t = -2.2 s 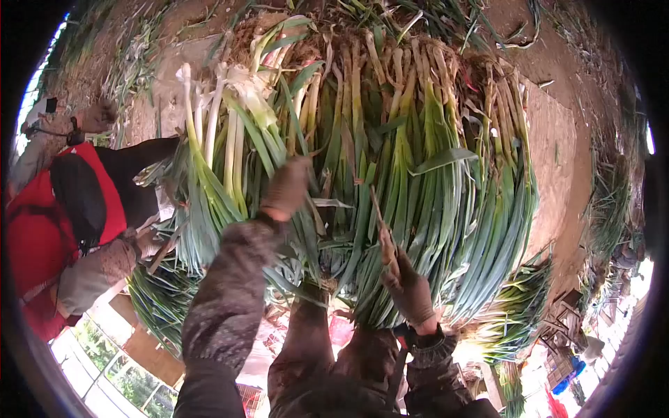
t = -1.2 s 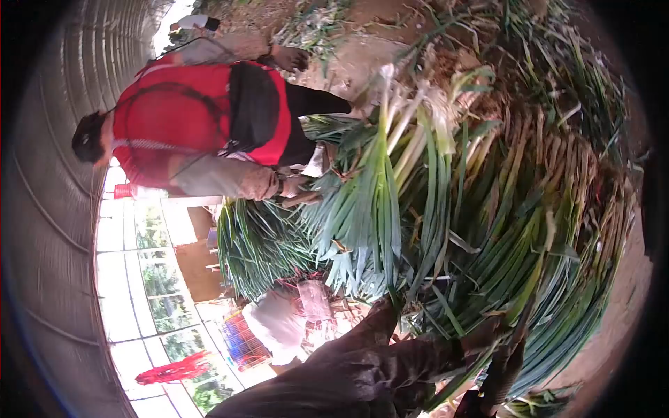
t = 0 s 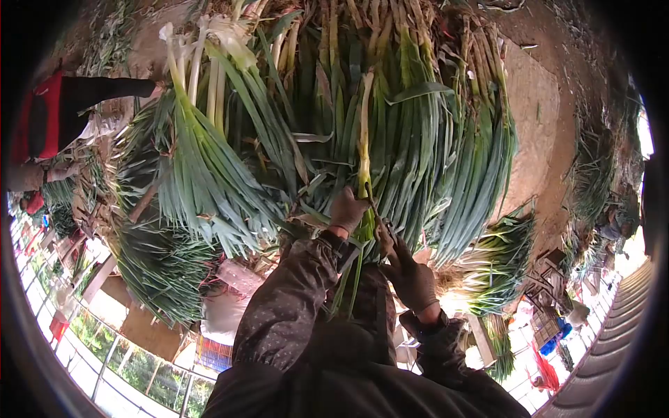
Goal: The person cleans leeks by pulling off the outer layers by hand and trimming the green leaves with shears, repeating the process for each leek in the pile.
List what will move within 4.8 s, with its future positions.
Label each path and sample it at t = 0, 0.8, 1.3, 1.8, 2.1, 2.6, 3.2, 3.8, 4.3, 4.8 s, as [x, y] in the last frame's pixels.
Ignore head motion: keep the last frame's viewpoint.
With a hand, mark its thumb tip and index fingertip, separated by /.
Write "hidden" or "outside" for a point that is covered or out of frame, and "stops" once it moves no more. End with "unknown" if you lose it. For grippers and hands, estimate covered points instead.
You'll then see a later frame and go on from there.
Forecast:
trimming shears: [380, 228] [378, 184] [375, 165] [368, 110] [378, 148] [371, 186] [375, 142] [383, 157] [380, 169] [406, 223]
slender leek: [364, 183] [361, 175] [362, 170] [364, 159] [357, 167] [342, 174] [163, 128] [172, 119] stops
thick leek: hidden hidden hidden hidden hidden hidden hidden [310, 71] [360, 150] [388, 171]
left hand: [373, 200]/[357, 198] [367, 188]/[365, 189] [365, 183]/[370, 187] [364, 200]/[368, 187] [368, 191]/[358, 175] [345, 189]/[335, 171] [167, 128]/[162, 118] [326, 79]/[319, 79] [365, 198]/[346, 180] [395, 202]/[382, 190]
right hand: [383, 270]/[398, 243] [376, 218]/[392, 192] [373, 198]/[385, 175] [368, 131]/[383, 118] [379, 179]/[394, 156] [375, 220]/[389, 193] [374, 173]/[386, 148] [382, 186]/[392, 168] [381, 211]/[395, 179] [402, 262]/[422, 234]

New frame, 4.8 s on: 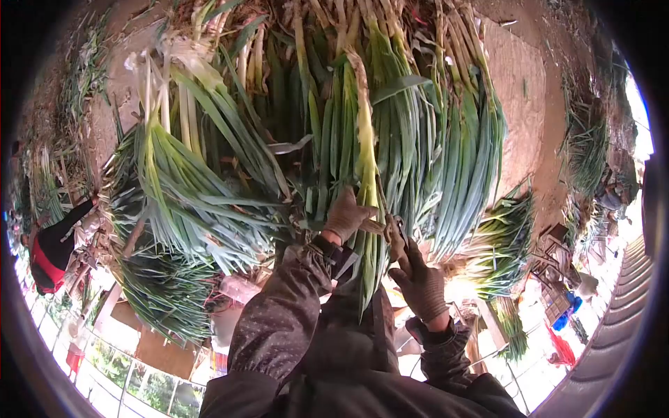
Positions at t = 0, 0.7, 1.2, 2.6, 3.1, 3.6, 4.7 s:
trimming shears: [392, 230] [387, 208] [381, 157] [398, 201] [382, 141] [391, 141] [347, 158]
thick leek: [368, 178] [368, 185] [366, 174] [377, 188] [372, 175] [369, 169] [161, 146]
left hand: [378, 209]/[364, 197] [374, 207]/[365, 191] [372, 209]/[363, 195] [364, 191]/[363, 175] [386, 190]/[368, 179] [370, 188]/[351, 172] [180, 144]/[155, 142]
right hand: [390, 271]/[409, 240] [387, 246]/[408, 215] [378, 191]/[396, 162] [396, 233]/[411, 208] [381, 169]/[395, 146] [392, 174]/[400, 146] [349, 196]/[361, 167]

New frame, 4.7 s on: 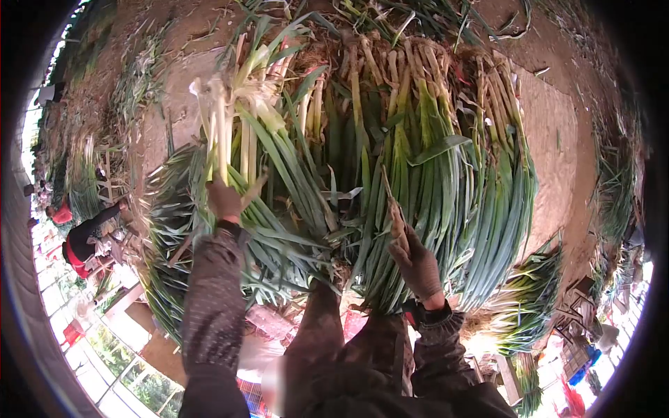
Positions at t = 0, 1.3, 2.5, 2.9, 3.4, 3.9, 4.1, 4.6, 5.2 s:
trimming shears: [395, 214] [420, 278] [415, 244] [417, 204] [418, 157] [419, 152] [426, 197] [427, 243] [422, 194]
thick leek: [223, 176] [255, 188] stops
long leafy leek: hidden [400, 232] [400, 228] [401, 218] [400, 214] [395, 219] [398, 221] [400, 231] [390, 228]
left hand: [240, 177]/[216, 170] [395, 267]/[392, 265] [392, 255]/[387, 236] [390, 254]/[387, 235] [389, 254]/[386, 234] [381, 254]/[385, 243] [384, 249]/[388, 243] [398, 251]/[388, 248] [380, 249]/[383, 250]
right hand: [393, 248]/[406, 223] [414, 316]/[434, 287] [411, 274]/[430, 251] [412, 231]/[430, 213] [413, 173]/[420, 167] [415, 168]/[425, 160] [424, 226]/[437, 205] [424, 274]/[439, 250] [418, 219]/[427, 200]

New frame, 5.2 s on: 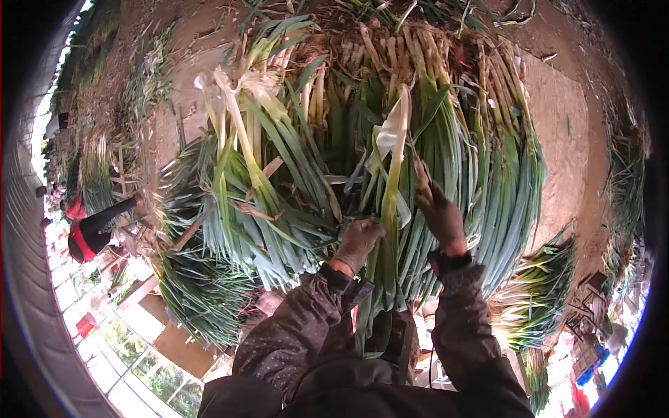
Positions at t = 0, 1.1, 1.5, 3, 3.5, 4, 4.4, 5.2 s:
trimming shears: [420, 175] [368, 208] [398, 215] [407, 253] [389, 217] [386, 186] [382, 162] [368, 124]
long leafy leek: [389, 209] [225, 168] [238, 169] stops
long white-stemmed leek: hidden hidden hidden [376, 192] [378, 185] [376, 181] [377, 177] [372, 182]
left hand: [379, 230]/[383, 232] [232, 187]/[229, 179] [299, 197]/[290, 177] [379, 227]/[380, 232] [370, 207]/[381, 214] [372, 206]/[378, 206] [371, 201]/[377, 210] [370, 205]/[369, 204]
right hand: [417, 200]/[427, 181] [370, 241]/[380, 214] [398, 251]/[410, 227] [406, 292]/[425, 259] [396, 248]/[406, 217] [391, 216]/[401, 191] [386, 190]/[395, 164] [370, 142]/[377, 127]

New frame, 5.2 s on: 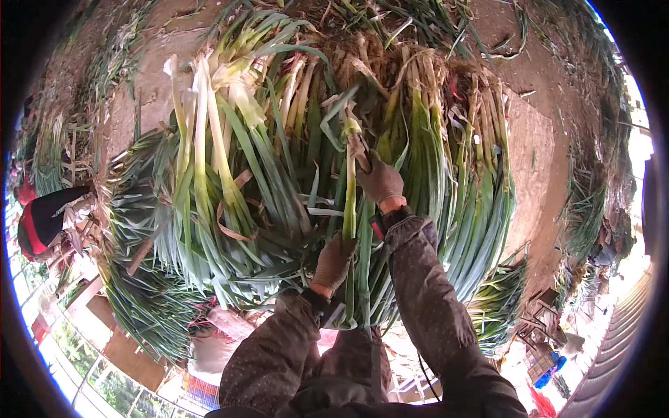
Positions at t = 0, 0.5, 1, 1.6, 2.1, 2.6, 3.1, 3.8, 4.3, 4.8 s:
trimming shears: [359, 148] [361, 163] [331, 213] [315, 215] [354, 182] [414, 207] [420, 243] [415, 234] [372, 278] [357, 306]
long white-stemmed leek: [349, 209] [339, 215] [308, 217] [218, 269] [176, 261] [272, 187] [272, 187] [292, 103] [309, 210] [309, 210]
leek with brownish stem: hidden hidden hidden hidden hidden hidden [378, 103] [326, 147] [332, 231] [339, 250]
left hand: [355, 239]/[350, 235] [344, 248]/[342, 243] [310, 279]/[311, 271] [211, 329]/[209, 318] [186, 309]/[179, 297] [366, 154]/[361, 147] [381, 116]/[380, 110] [344, 104]/[341, 115] [334, 263]/[323, 247] [334, 281]/[340, 276]
right hand: [359, 169]/[366, 153] [358, 191]/[369, 166] [333, 248]/[343, 215] [322, 253]/[331, 221] [351, 217]/[362, 195] [408, 239]/[417, 214] [416, 279]/[425, 253] [408, 285]/[419, 253] [370, 314]/[382, 289] [359, 346]/[374, 318]

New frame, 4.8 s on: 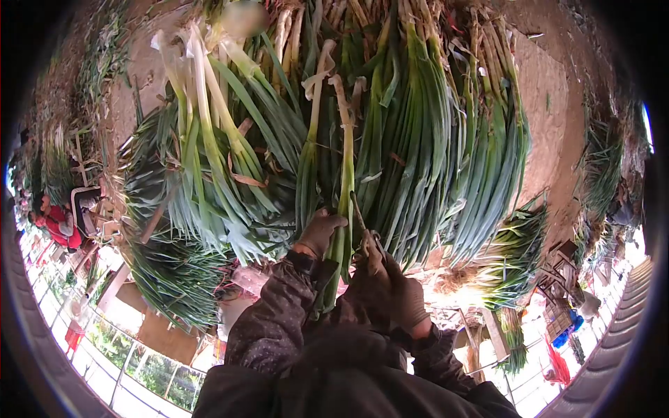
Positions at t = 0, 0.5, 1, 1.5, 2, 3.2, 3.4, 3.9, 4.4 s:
trimming shears: [368, 242] [359, 249] [358, 221] [348, 198] [339, 153] [359, 216] [350, 219] [376, 208] [388, 191]
leek with brownish stem: [346, 186] [333, 187] [335, 186] [330, 184] [326, 179] [330, 183] [332, 187] [347, 191] [353, 164]
left hand: [343, 218]/[349, 213] [322, 205]/[333, 209] [336, 216]/[334, 208] [324, 210]/[331, 208] [323, 216]/[322, 208] [321, 211]/[325, 211] [336, 216]/[334, 211] [350, 229]/[348, 215] [349, 218]/[349, 198]
right hand: [372, 286]/[387, 255] [366, 291]/[377, 258] [358, 255]/[376, 226] [350, 227]/[364, 204] [336, 174]/[351, 157] [366, 245]/[372, 218] [358, 245]/[363, 218] [374, 232]/[385, 208] [385, 228]/[397, 194]

